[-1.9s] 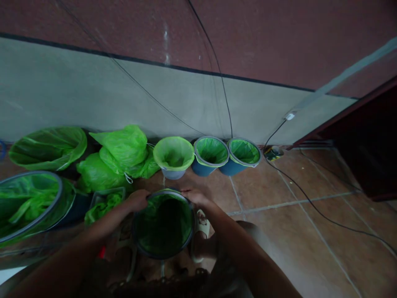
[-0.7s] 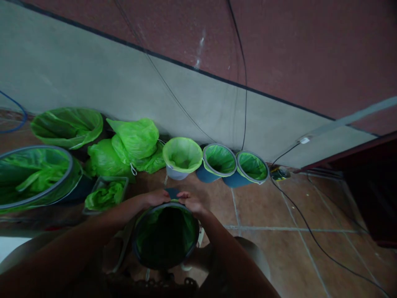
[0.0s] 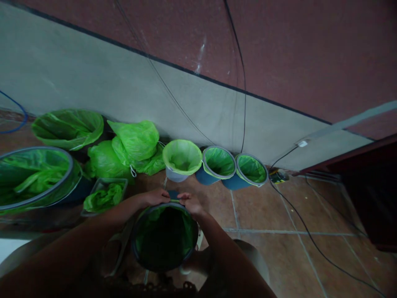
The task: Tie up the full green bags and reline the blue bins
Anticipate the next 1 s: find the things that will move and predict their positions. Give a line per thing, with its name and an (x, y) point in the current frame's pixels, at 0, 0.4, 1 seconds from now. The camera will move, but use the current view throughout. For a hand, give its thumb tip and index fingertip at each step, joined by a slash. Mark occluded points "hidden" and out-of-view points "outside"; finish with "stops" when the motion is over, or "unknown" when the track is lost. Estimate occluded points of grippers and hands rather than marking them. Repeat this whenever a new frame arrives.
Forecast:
blue bin with grey rim and green liner: (166, 233) (164, 234) (163, 222)
left hand: (173, 202)/(168, 206) (171, 203)/(166, 206) (169, 195)/(168, 198)

